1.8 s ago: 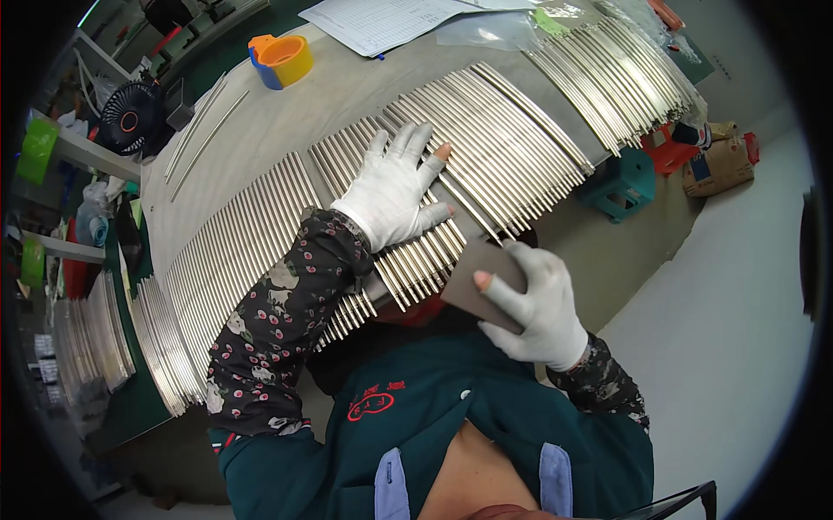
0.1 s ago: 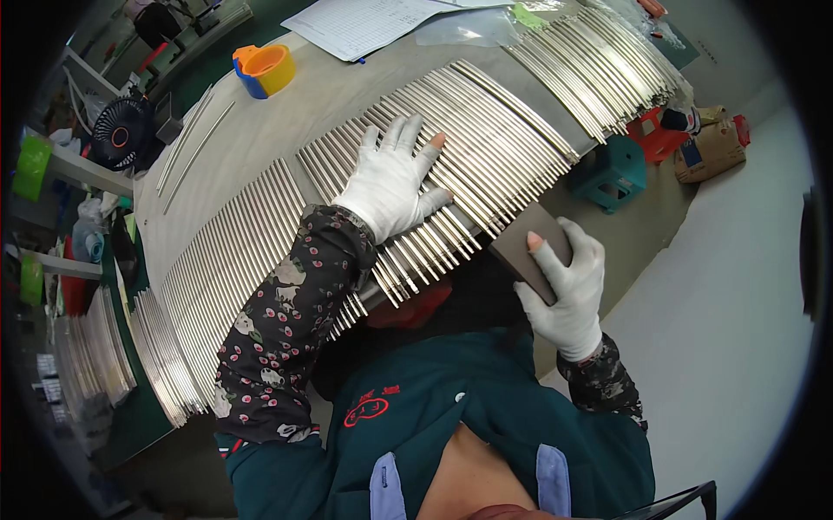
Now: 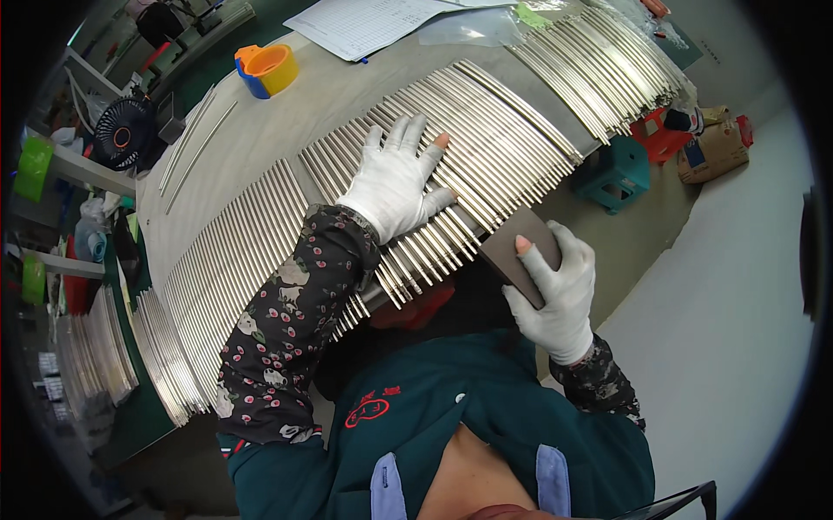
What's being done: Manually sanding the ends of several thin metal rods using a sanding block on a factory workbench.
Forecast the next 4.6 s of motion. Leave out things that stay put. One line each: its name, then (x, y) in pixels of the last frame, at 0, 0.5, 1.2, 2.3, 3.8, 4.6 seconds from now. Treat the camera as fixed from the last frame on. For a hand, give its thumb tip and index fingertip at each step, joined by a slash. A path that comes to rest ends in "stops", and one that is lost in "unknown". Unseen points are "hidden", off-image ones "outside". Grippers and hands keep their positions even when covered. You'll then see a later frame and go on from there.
brown sanding block: (523, 253) (516, 254) (550, 248) (539, 232) (521, 233) (540, 232)
left hand: (447, 195)/(437, 133) (452, 199)/(439, 134) (445, 244)/(454, 221) (472, 231)/(463, 225) (454, 245)/(448, 230) (459, 240)/(463, 227)
right hand: (510, 289)/(516, 241) (517, 290)/(516, 244) (543, 284)/(555, 235) (529, 268)/(537, 220) (509, 281)/(509, 230) (531, 268)/(541, 219)

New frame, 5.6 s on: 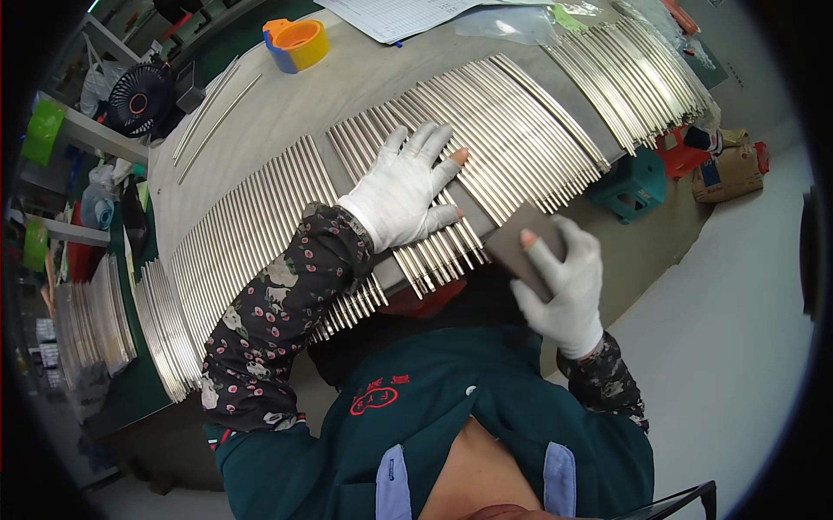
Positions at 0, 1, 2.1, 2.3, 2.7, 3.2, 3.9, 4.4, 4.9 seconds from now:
brown sanding block: (526, 247) (494, 269) (525, 259) (545, 261) (549, 258) (499, 276) (546, 230) (547, 243) (460, 299)
left hand: (454, 212)/(464, 149) (469, 204)/(469, 142) (459, 213)/(465, 148) (451, 229)/(461, 197) (427, 256)/(441, 240) (449, 256)/(452, 237) (456, 256)/(456, 236) (449, 248)/(462, 190) (438, 228)/(445, 161)
right hand: (515, 292)/(518, 246) (501, 295)/(505, 250) (520, 291)/(529, 243) (532, 294)/(546, 246) (537, 291)/(552, 242) (499, 310)/(504, 262) (519, 278)/(525, 233) (535, 277)/(545, 228) (481, 311)/(475, 268)

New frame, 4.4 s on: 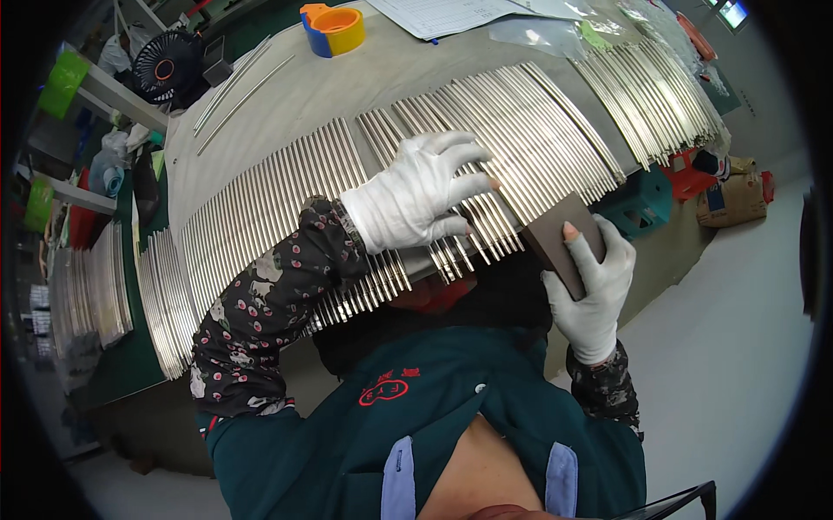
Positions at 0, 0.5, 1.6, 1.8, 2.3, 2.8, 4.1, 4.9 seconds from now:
brown sanding block: (566, 242) (479, 290) (644, 225) (648, 199) (610, 79) (622, 88) stops
batch of thin metal rods: (489, 161) (491, 159) (512, 157) (510, 155) (507, 143) (493, 149) (493, 140) (493, 140)
bunch of thin metal rods: hidden hidden hidden hidden hidden hidden (564, 134) (513, 159)
left hand: (472, 240)/(488, 184) (459, 220)/(471, 156) (466, 219)/(476, 156) (477, 215)/(483, 152) (472, 226)/(486, 156) (458, 242)/(476, 168) (558, 230)/(563, 186) (523, 174)/(522, 172)
right hand: (551, 275)/(566, 226) (496, 305)/(498, 260) (624, 247)/(651, 213) (629, 217)/(654, 182) (608, 91)/(620, 75) (549, 135)/(567, 136) (602, 194)/(598, 211) (582, 207)/(581, 226)

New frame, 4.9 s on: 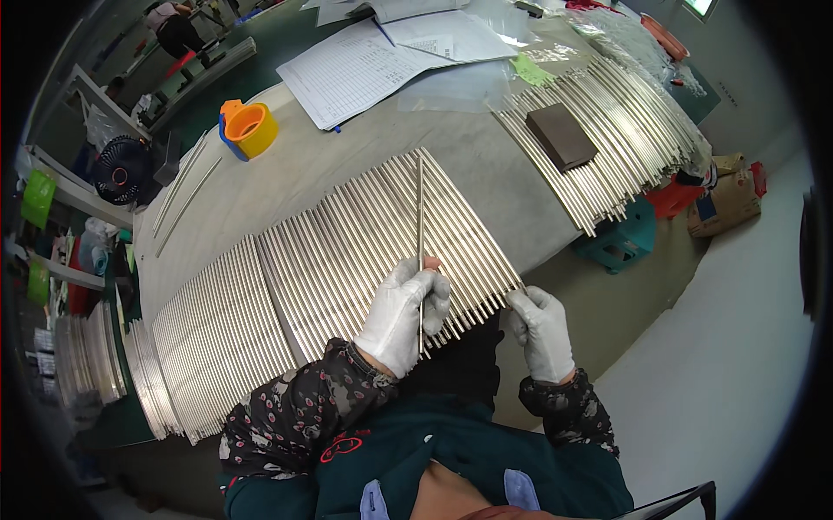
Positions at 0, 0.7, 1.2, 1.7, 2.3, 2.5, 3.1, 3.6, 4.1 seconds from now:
bunch of thin metal rods: (420, 253) (436, 249) (422, 253) (434, 253) (390, 269) (393, 268) (399, 268) (392, 276) (341, 290)
left hand: (430, 271)/(435, 264) (450, 267)/(453, 265) (439, 273)/(439, 273) (447, 270)/(452, 277) (411, 276)/(411, 289) (414, 275)/(414, 284) (421, 278)/(424, 282) (407, 286)/(418, 283) (360, 294)/(363, 304)
right hand: (511, 290)/(511, 311) (486, 323)/(492, 339) (504, 297)/(503, 312) (458, 346)/(461, 361) (478, 309)/(480, 325) (483, 316)/(483, 330) (471, 336)/(476, 355) (429, 375)/(445, 376) (458, 318)/(457, 337)

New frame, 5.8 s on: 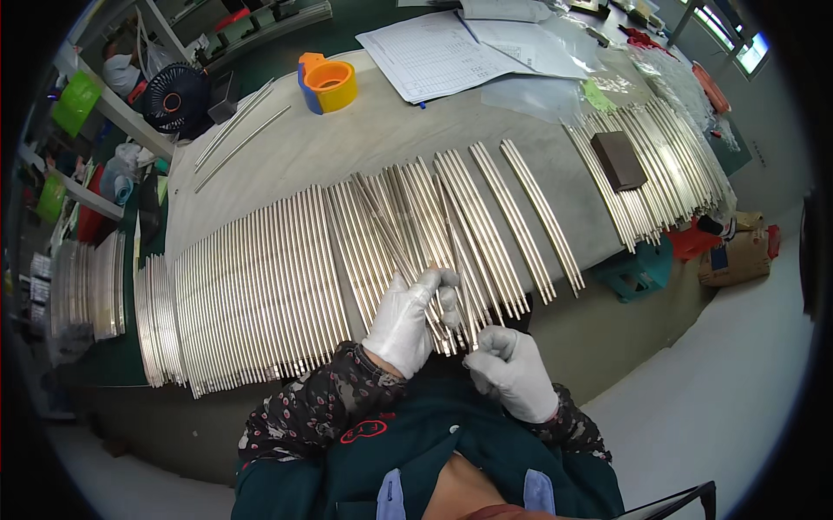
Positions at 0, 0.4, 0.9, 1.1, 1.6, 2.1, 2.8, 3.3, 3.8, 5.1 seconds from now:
batch of thin metal rods: (416, 250) (416, 250) (416, 250) (416, 250) (416, 250) (422, 254) (421, 254) (412, 255) (421, 252) (376, 261)
bunch of thin metal rods: (410, 264) (392, 271) (355, 277) (351, 277) (352, 276) (352, 274) (352, 274) (352, 274) (357, 272) (167, 273)
left hand: (436, 266)/(437, 270) (411, 284)/(411, 284) (377, 272)/(392, 285) (380, 274)/(393, 285) (387, 273)/(396, 281) (388, 273)/(398, 282) unknown
right hand: (465, 356)/(471, 365) (449, 369)/(460, 387) (475, 322)/(469, 340) (476, 325)/(467, 341) (465, 332)/(465, 361) (489, 316)/(483, 330) (495, 319)/(490, 326) (479, 323)/(467, 342) (472, 326)/(476, 356) (470, 314)/(454, 329)

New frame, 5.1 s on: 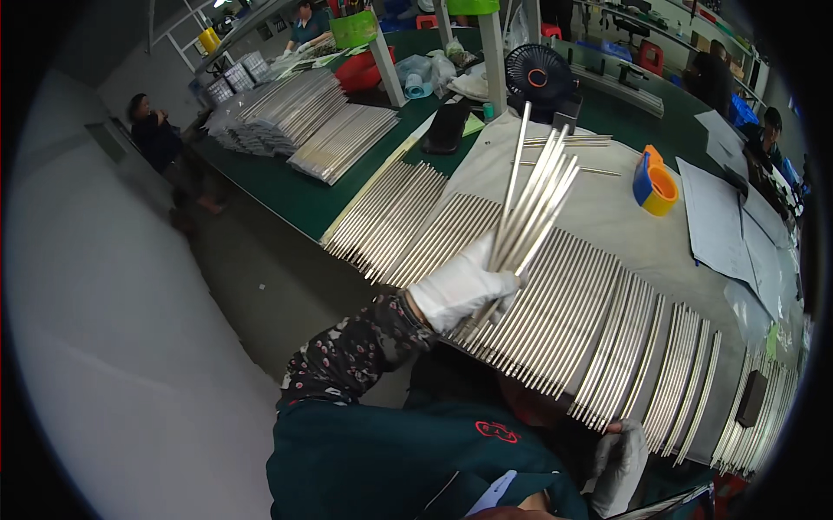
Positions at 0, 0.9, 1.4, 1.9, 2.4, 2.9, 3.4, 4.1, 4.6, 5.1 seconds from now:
batch of thin metal rods: (622, 354) (622, 354) (622, 354) (622, 354) (622, 354) (622, 354) (622, 354) (622, 354) (608, 343) (625, 344)
bunch of thin metal rods: (523, 224) (398, 221) (397, 218) (412, 225) stops
small bunch of thin metal rods: hidden hidden hidden hidden hidden hidden (619, 363) (612, 363) (573, 327) (575, 342)
left hand: (517, 284)/(521, 252) (389, 247)/(379, 224) (394, 247)/(375, 210) (498, 341)/(515, 268) (545, 433)/(590, 403) (562, 428)/(586, 408) (584, 432)/(605, 411) (608, 390)/(607, 386) (559, 361)/(562, 362) (566, 376)/(565, 373)
right hand: (632, 426)/(609, 427) (625, 413)/(611, 423) (605, 430)/(599, 428) outside (582, 437)/(606, 409) (588, 422)/(596, 415) (586, 429)/(610, 414) (567, 431)/(577, 415) (555, 434)/(586, 399) (563, 416)/(567, 397)

